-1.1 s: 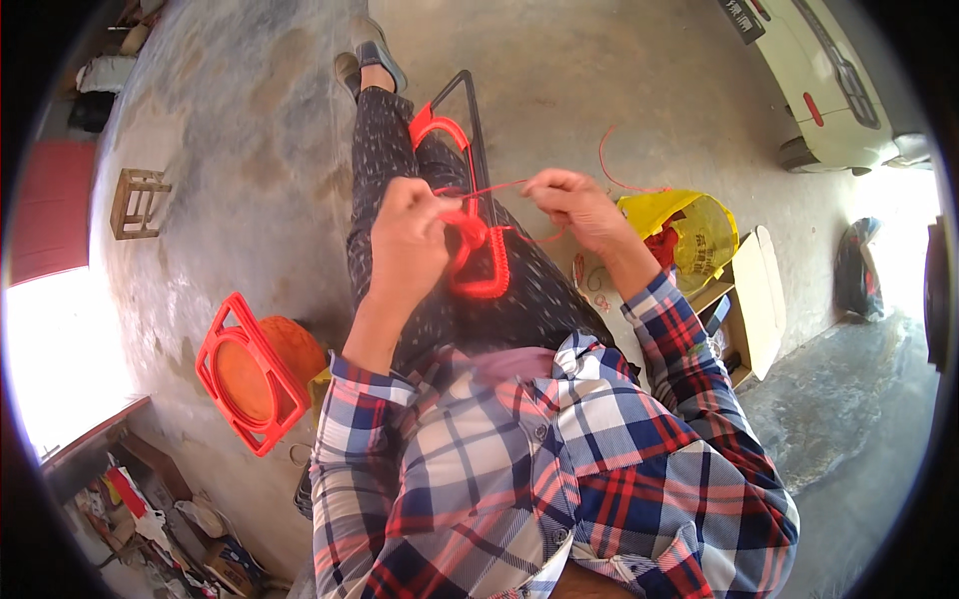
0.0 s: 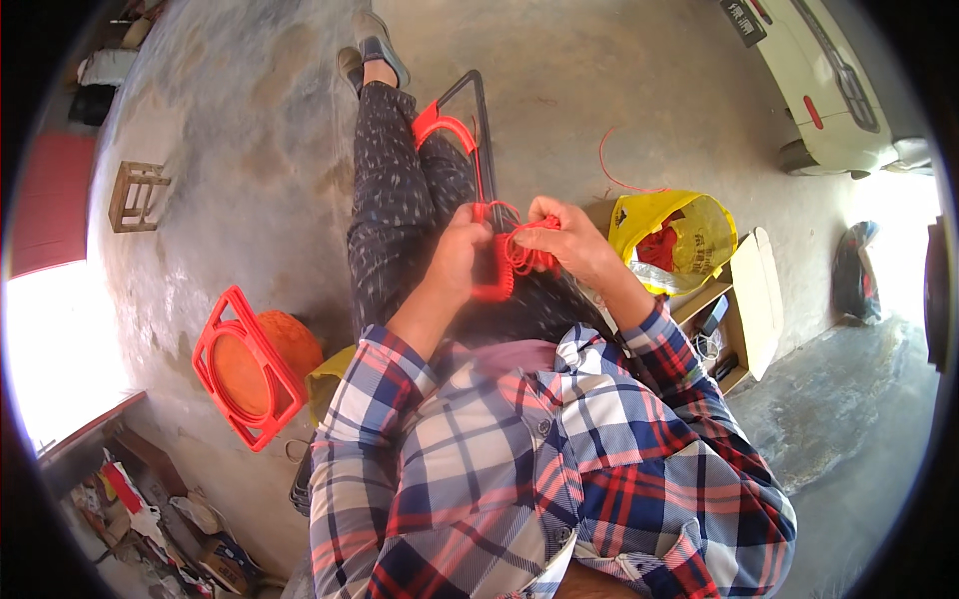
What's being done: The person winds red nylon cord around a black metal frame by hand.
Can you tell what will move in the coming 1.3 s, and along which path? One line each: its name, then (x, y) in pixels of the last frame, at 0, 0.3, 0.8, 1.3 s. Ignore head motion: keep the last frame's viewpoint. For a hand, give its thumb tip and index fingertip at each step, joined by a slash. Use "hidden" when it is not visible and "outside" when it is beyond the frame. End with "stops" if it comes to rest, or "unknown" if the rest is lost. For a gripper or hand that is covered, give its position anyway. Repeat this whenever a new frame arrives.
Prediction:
bundle of red nylon cord: (532, 247) (558, 278) (539, 223) (486, 220)
left hand: (487, 231)/(495, 211) (488, 228)/(494, 212) (463, 196)/(462, 203) (475, 189)/(479, 203)
right hand: (530, 235)/(546, 232) (535, 283)/(547, 260) (544, 226)/(540, 216) (508, 222)/(505, 192)

